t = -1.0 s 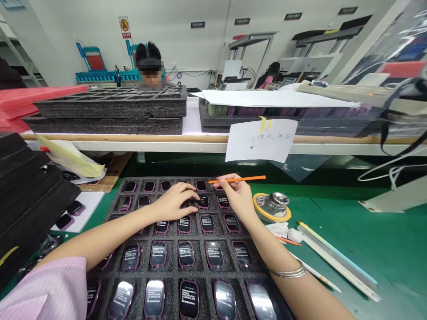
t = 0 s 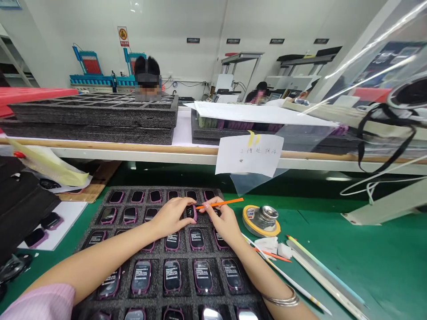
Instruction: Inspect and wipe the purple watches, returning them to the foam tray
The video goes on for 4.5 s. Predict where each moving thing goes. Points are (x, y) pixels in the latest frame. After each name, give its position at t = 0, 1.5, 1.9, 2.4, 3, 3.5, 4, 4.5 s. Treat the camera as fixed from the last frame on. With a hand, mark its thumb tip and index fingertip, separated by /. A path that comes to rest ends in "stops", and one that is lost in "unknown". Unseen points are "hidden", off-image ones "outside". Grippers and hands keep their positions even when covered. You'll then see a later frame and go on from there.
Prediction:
orange stick tool: (220, 204) (245, 204) (247, 204) (241, 202) (255, 216) (258, 225) (256, 225) (266, 221)
left hand: (195, 222)/(196, 205) (220, 227)/(222, 215) (217, 223)/(218, 214) (216, 222)/(218, 205) (234, 247)/(233, 239) (226, 248)/(226, 239) (226, 251)/(225, 230) (203, 259)/(204, 243)
right hand: (202, 202)/(202, 209) (227, 196)/(225, 193) (228, 197)/(225, 197) (222, 199)/(220, 197) (235, 206)/(231, 202) (237, 217)/(231, 215) (232, 221)/(229, 224) (235, 214)/(235, 220)

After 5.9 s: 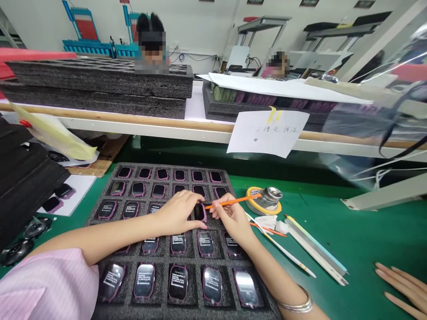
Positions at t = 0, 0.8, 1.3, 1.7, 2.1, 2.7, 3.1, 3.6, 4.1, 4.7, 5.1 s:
orange stick tool: (233, 201) (207, 197) (205, 199) (205, 196) (180, 195) (177, 198) (170, 195) (152, 194) (148, 195) (124, 191) (124, 196)
purple smartwatch: (107, 210) (107, 210) (107, 210) (107, 210) (107, 210) (107, 210) (107, 210) (107, 210) (107, 210) (97, 215) (100, 213)
left hand: (205, 227)/(203, 202) (182, 223)/(182, 210) (182, 225)/(181, 204) (160, 220)/(162, 211) (155, 221)/(159, 213) (155, 222)/(156, 202) (133, 220)/(135, 214) (131, 223)/(132, 209) (123, 213)/(121, 206) (104, 222)/(108, 212) (106, 224)/(104, 202)
right hand: (212, 201)/(215, 205) (188, 197)/(192, 202) (185, 200)/(190, 205) (183, 197)/(189, 201) (163, 194)/(168, 199) (158, 200)/(164, 205) (149, 196)/(155, 198) (132, 196)/(142, 201) (128, 198)/(138, 203) (99, 194)/(113, 196) (98, 200)/(114, 204)

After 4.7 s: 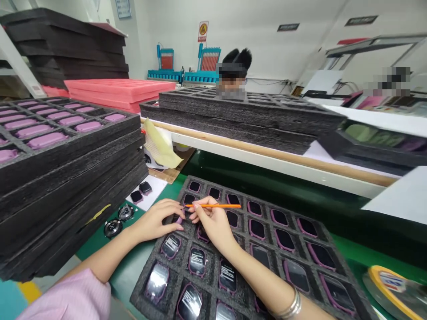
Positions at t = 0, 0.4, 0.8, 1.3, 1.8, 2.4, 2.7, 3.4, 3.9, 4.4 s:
orange stick tool: (212, 206) (209, 211) (210, 212) (206, 238) (206, 242) (248, 252) (242, 258) (300, 277) (291, 285) (290, 284)
purple smartwatch: (175, 219) (176, 217) (180, 217) (184, 218) stops
left hand: (183, 229)/(185, 220) (184, 232)/(182, 208) (184, 234)/(180, 232) (173, 260)/(177, 247) (174, 263)/(171, 235) (205, 290)/(205, 269) (202, 283)/(202, 266) (241, 319)/(241, 284) (235, 293)/(238, 277) (233, 293)/(236, 262)
right hand: (193, 203)/(195, 207) (189, 207)/(192, 214) (190, 208)/(194, 214) (181, 235)/(187, 241) (179, 240)/(184, 246) (219, 245)/(221, 250) (212, 251)/(216, 260) (263, 262)/(260, 266) (254, 270)/(254, 282) (254, 271)/(253, 281)

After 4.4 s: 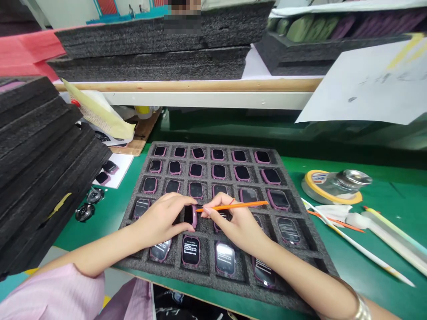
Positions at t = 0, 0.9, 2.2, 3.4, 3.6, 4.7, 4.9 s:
orange stick tool: (232, 206) (275, 214) (341, 223) outside outside (370, 225) (381, 224)
purple smartwatch: (190, 215) hidden (235, 211) stops
purple smartwatch: (289, 231) (289, 231) (289, 231) (289, 231) (289, 231) (288, 221) (294, 222)
left hand: (194, 228)/(194, 205) (227, 235)/(224, 222) (264, 243)/(265, 228) (297, 251)/(297, 222) (307, 252)/(301, 229) (297, 240)/(303, 215) (292, 230)/(305, 211)
right hand: (204, 207)/(206, 214) (239, 209)/(243, 219) (300, 211)/(288, 219) (362, 205)/(344, 211) (376, 212)/(349, 217) (336, 212)/(319, 224) (350, 205)/(323, 210)

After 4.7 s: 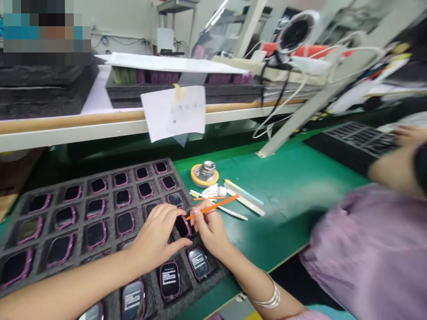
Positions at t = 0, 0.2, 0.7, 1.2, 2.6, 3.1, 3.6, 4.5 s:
orange stick tool: (212, 207) (217, 203) (212, 194) (241, 227) outside (341, 182) (190, 225) (192, 239)
purple smartwatch: (182, 226) (186, 223) (180, 209) (177, 208) stops
purple smartwatch: (199, 262) (199, 262) (199, 262) (184, 244) (185, 238) (191, 233) stops
purple smartwatch: (169, 279) (169, 279) (169, 279) hidden hidden hidden hidden (156, 265)
left hand: (190, 239)/(187, 216) (186, 232)/(188, 212) (179, 220)/(186, 216) (187, 252)/(193, 242) (182, 242)/(187, 229) unknown
right hand: (195, 207)/(195, 219) (200, 199)/(195, 206) (195, 186)/(189, 189) (219, 224)/(214, 231) (380, 153)/(351, 163) (315, 169)/(294, 182) (181, 223)/(175, 229) (167, 240)/(171, 250)

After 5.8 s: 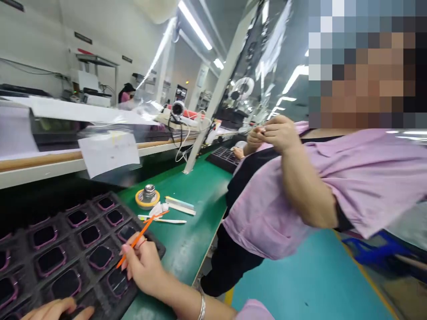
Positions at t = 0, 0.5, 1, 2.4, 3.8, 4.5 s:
orange stick tool: (135, 241) (129, 256) (121, 275) (68, 317) outside outside

